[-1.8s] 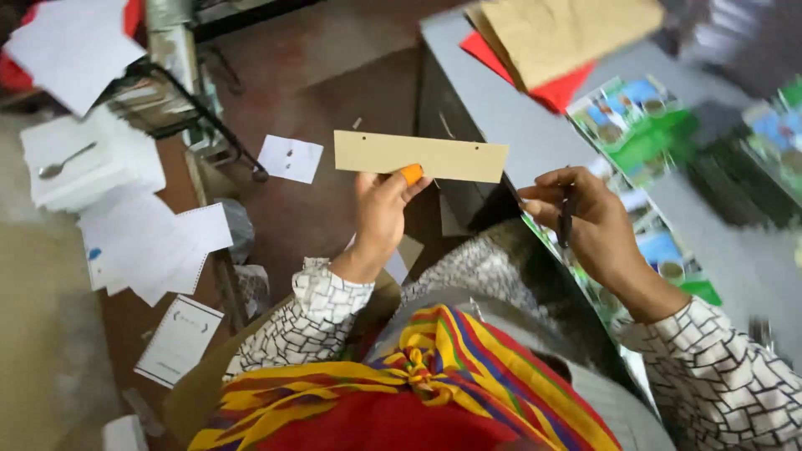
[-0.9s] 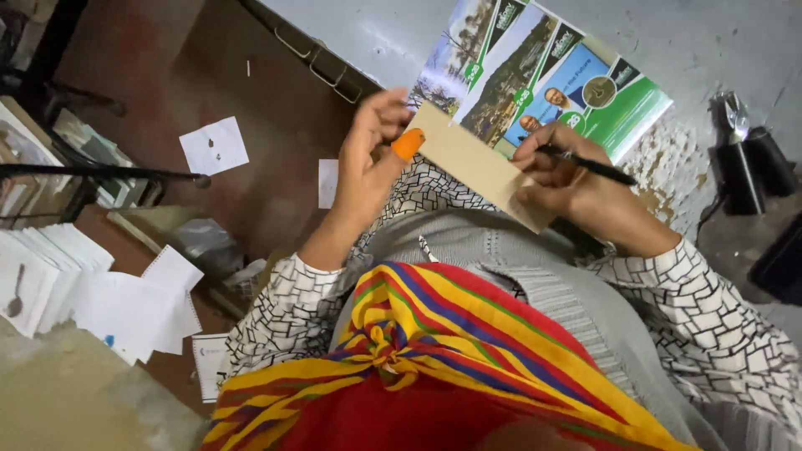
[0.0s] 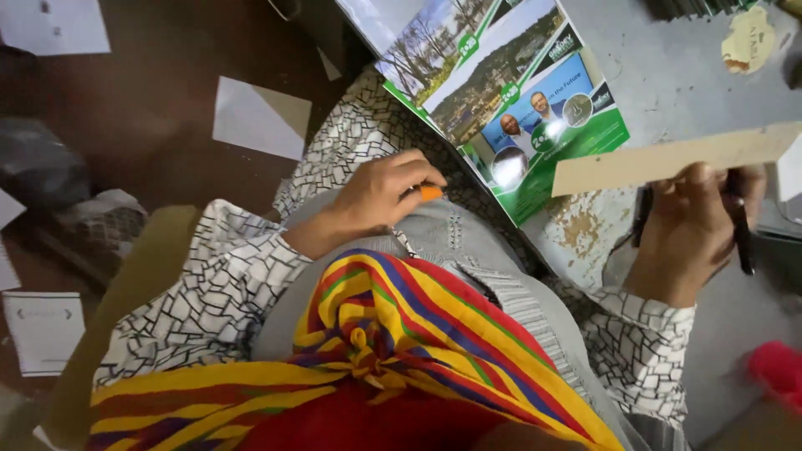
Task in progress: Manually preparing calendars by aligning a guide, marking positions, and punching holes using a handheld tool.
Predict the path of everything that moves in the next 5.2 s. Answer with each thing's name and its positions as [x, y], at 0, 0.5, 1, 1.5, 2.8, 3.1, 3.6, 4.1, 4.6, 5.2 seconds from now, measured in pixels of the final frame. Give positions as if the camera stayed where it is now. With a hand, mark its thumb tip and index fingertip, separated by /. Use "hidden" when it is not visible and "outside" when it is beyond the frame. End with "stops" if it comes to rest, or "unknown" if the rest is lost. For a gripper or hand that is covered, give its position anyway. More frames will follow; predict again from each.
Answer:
tan cardboard guide strip: [677, 159] [577, 110] [554, 112] [545, 115] [539, 115] [536, 125] [535, 128] stops
black pen: [741, 225] [649, 152] [627, 146] [619, 142] [615, 137] [612, 136] [608, 117] [583, 116] stops
left hand: [421, 195]/[437, 185] [440, 185]/[464, 184] [439, 190]/[461, 182] [447, 194]/[463, 179] [447, 206]/[472, 190] [467, 208]/[475, 195] [466, 212]/[475, 197] [470, 209]/[476, 195] stops
right hand: [700, 168]/[730, 155] [600, 112]/[634, 91] [577, 114]/[611, 94] [565, 114]/[600, 99] [555, 114]/[597, 95] [554, 124]/[608, 98] [552, 130]/[605, 98] stops

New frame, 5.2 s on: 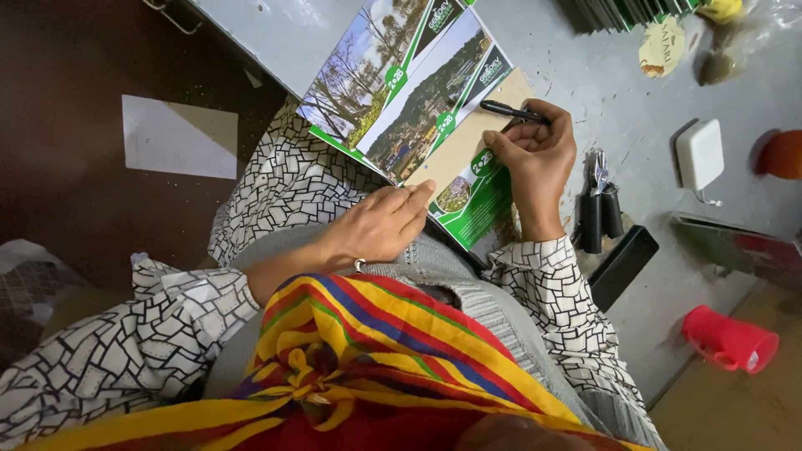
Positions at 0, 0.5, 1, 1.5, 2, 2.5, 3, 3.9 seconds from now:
black pen: [516, 113] [515, 115] [519, 129] [477, 172] [467, 163] [452, 176] [454, 165] [513, 156]
right hand: [490, 133]/[535, 103] [490, 133]/[535, 103] [511, 124]/[536, 108] [434, 172]/[430, 160] [423, 158]/[424, 154] [412, 163]/[414, 156] [411, 161]/[415, 154] [497, 130]/[483, 119]

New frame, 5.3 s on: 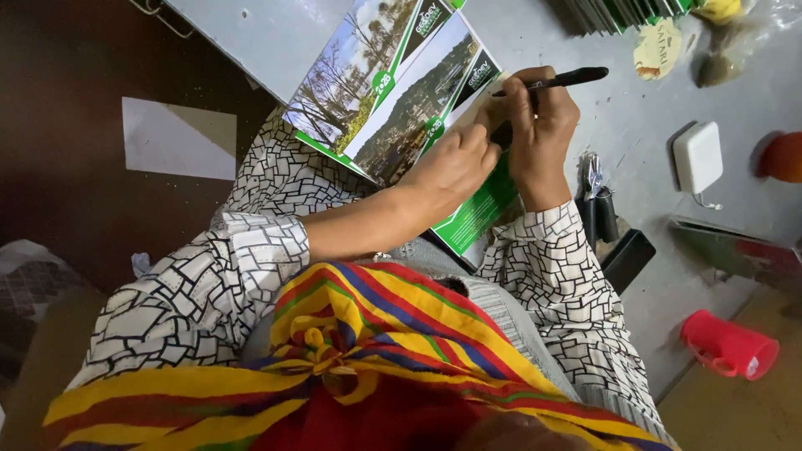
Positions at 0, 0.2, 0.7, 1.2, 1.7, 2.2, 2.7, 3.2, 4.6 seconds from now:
tan cardboard guide strip: [469, 121] [467, 120] [466, 119] [465, 118] [464, 115] [466, 113] [473, 110] [445, 76] [438, 72]
black pen: [551, 81] [547, 82] [531, 88] [533, 71] [574, 80] [539, 90] [550, 83] [536, 56] [519, 37]
left hand: [465, 165]/[472, 148] [467, 168]/[473, 149] [468, 166]/[472, 152] [469, 167]/[476, 149] [471, 153]/[478, 131] [465, 150]/[468, 136] [474, 153]/[488, 147] [385, 179]/[393, 163] [387, 176]/[386, 156]
right hand: [515, 83]/[511, 84] [506, 82]/[506, 85] [494, 85]/[496, 84] [498, 80]/[495, 80] [535, 72]/[531, 69] [522, 77]/[528, 67] [533, 83]/[549, 63] [511, 30]/[534, 20] [493, 28]/[517, 11]

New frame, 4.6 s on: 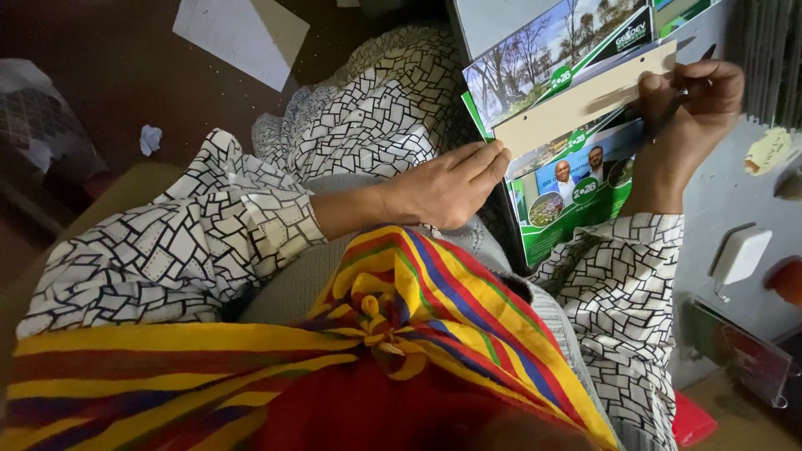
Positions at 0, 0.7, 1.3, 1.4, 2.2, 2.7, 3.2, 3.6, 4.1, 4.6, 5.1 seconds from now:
black pen: [677, 98] [641, 106] [655, 97] [663, 96] [672, 90] [670, 91] [645, 171] [620, 131] [600, 133] [576, 148] [580, 141]
left hand: [485, 183]/[495, 163] [488, 182]/[508, 160] [483, 176]/[511, 161] [487, 178]/[513, 160] [485, 177]/[516, 162] [497, 182]/[503, 161] [504, 177]/[501, 165] [504, 175]/[501, 168] [504, 178]/[509, 172] [503, 183]/[510, 172] [498, 183]/[509, 172]
right hand: [652, 76]/[692, 72] [634, 83]/[698, 69] [637, 79]/[688, 71] [639, 82]/[688, 70] [637, 84]/[690, 70] [634, 85]/[690, 69] [616, 126]/[599, 96] [559, 122]/[559, 110] [542, 123]/[544, 115] [530, 123]/[537, 113] [532, 123]/[538, 115]

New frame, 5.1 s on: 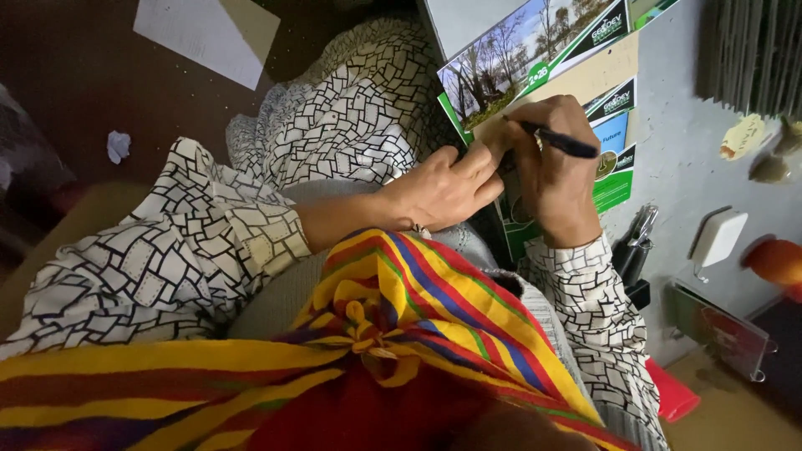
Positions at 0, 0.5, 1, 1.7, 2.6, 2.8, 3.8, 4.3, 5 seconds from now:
tan cardboard guide strip: [558, 88] [551, 97] [553, 95] [548, 80] [547, 83] [545, 83] [560, 70] [524, 95] [543, 82]
black pen: [554, 138] [656, 127] [654, 119] [692, 91] [661, 65] [653, 67] [661, 41] outside outside
small stack of green calendars: [652, 10] [652, 10] [652, 10] [652, 10] [652, 10] [652, 10] [652, 10] outside outside
left hand: [476, 181]/[486, 170] [483, 176]/[477, 170] [508, 163]/[487, 165] [543, 123]/[577, 80] [545, 130]/[557, 96] [543, 131]/[544, 105] [549, 116]/[550, 95] [546, 126]/[577, 89] [546, 132]/[567, 94]
right hand: [506, 121]/[512, 113] [599, 107]/[595, 95] [621, 91]/[617, 86] [637, 82]/[641, 77] [620, 59]/[625, 52] [610, 62]/[618, 53] [655, 37]/[669, 5] outside outside

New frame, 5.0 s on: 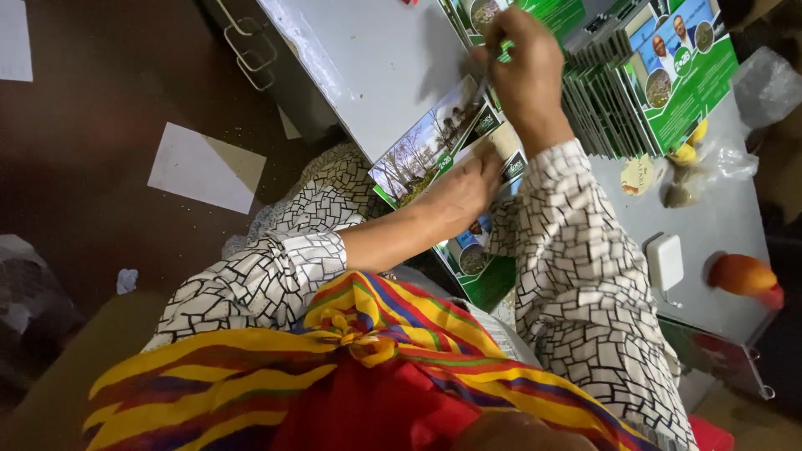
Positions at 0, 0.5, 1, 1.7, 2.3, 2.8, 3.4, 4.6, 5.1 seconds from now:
tan cardboard guide strip: [466, 158] [472, 150] [476, 144] [457, 134] [447, 143] [448, 145] [442, 148] [438, 149] [436, 150]
black pen: [481, 90] [528, 145] [547, 145] [538, 128] [515, 142] [515, 142] [493, 140] [490, 133] [484, 134]
small stack of green calendars: [520, 15] [515, 62] stops
left hand: [478, 192]/[486, 164] [478, 177]/[483, 160] [481, 172]/[503, 161] [384, 207]/[371, 182] [382, 201]/[382, 185] [385, 201]/[384, 186] [387, 203]/[384, 193] [385, 205]/[384, 193] [383, 207]/[382, 195]
right hand: [475, 53]/[491, 43] [515, 140]/[531, 127] [527, 132]/[543, 120] [515, 102]/[538, 94] [497, 115]/[521, 106] [498, 115]/[523, 106] [486, 121]/[508, 105] [477, 123]/[500, 112] [475, 124]/[497, 110]

